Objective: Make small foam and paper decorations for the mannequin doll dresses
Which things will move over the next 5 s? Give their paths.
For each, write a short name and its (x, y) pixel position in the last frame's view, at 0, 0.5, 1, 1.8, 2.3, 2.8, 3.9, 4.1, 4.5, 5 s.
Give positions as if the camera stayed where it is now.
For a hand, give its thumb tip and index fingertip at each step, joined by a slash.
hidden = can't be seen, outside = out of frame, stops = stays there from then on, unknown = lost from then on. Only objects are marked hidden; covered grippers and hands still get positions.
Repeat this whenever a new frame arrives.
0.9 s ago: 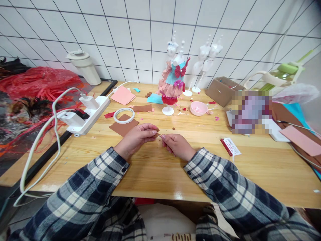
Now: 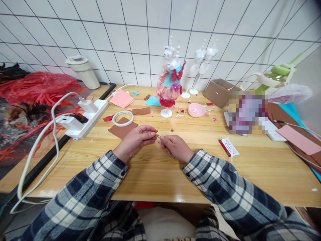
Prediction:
metal thread snips with black handle: (161, 141) (162, 140) (161, 141) (162, 140) (161, 140) (163, 139) (166, 134) stops
left hand: (156, 134)/(153, 131) (155, 134)/(153, 131) (156, 135)/(155, 133) (156, 135)/(154, 132) (155, 134)/(154, 132) (155, 134)/(154, 131) (155, 135)/(153, 130) (158, 136)/(154, 131) (161, 145)/(157, 136) (161, 147)/(159, 137)
right hand: (160, 137)/(164, 148) (161, 136)/(162, 148) (159, 138)/(164, 150) (160, 136)/(163, 148) (160, 137)/(165, 149) (161, 136)/(163, 148) (165, 133)/(164, 138) (168, 134)/(167, 129) (160, 140)/(161, 142) (161, 141)/(161, 142)

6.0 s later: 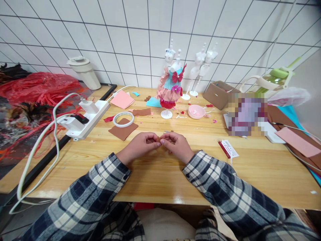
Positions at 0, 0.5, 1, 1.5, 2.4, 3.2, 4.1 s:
small brown foam petal: (160, 141) (159, 135) (154, 138) (152, 140) stops
left hand: (164, 143)/(160, 145) (160, 139)/(158, 140) (153, 139)/(153, 140) (150, 136)/(150, 128) (195, 165)/(189, 155) (197, 168)/(195, 164) (183, 144)/(183, 143)
right hand: (161, 140)/(161, 139) (162, 139)/(162, 135) (178, 139)/(176, 134) (267, 190)/(245, 181) (200, 159)/(197, 159) (201, 159)/(198, 160) (212, 157)/(205, 150)

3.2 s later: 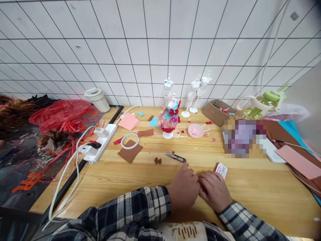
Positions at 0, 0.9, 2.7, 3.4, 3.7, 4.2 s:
white and red card with a strip of tape: (221, 171) (221, 169) (215, 168) stops
left hand: (197, 191)/(195, 187) (182, 171)/(183, 167) (162, 184)/(161, 184) (155, 167)/(153, 165) (156, 167)/(153, 165) (158, 169)/(154, 167)
right hand: (201, 182)/(198, 182) (210, 182)/(204, 173) (222, 163)/(221, 151) (157, 169)/(156, 168) (160, 168)/(158, 166) (161, 169)/(161, 170)

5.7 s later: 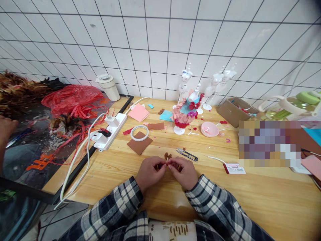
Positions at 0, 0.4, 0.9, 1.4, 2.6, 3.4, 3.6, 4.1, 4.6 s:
right hand: (170, 166)/(167, 165) (171, 164)/(168, 162) (170, 165)/(166, 163) (171, 166)/(170, 166) (171, 162)/(171, 165) (198, 143)/(197, 141) (180, 154)/(179, 149) (169, 161)/(166, 157) (170, 164)/(165, 160)

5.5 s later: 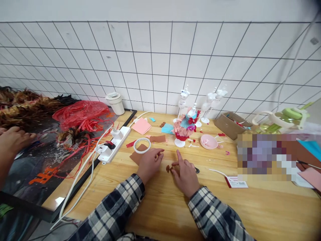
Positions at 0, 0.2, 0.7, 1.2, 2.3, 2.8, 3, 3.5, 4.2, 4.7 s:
left hand: (161, 156)/(163, 153) (161, 158)/(163, 157) (169, 171)/(168, 171) (164, 170)/(165, 173) (164, 171)/(164, 175) (165, 168)/(165, 166) (165, 173)/(166, 165) (166, 170)/(168, 169) (167, 171)/(169, 170) (171, 174)/(170, 168)
right hand: (174, 169)/(177, 152) (174, 169)/(175, 152) (175, 172)/(178, 155) (173, 176)/(170, 168) (171, 173)/(168, 170) (171, 174)/(168, 172) (173, 172)/(170, 171) (172, 171)/(169, 171) (172, 171)/(171, 169) (173, 171)/(172, 170)

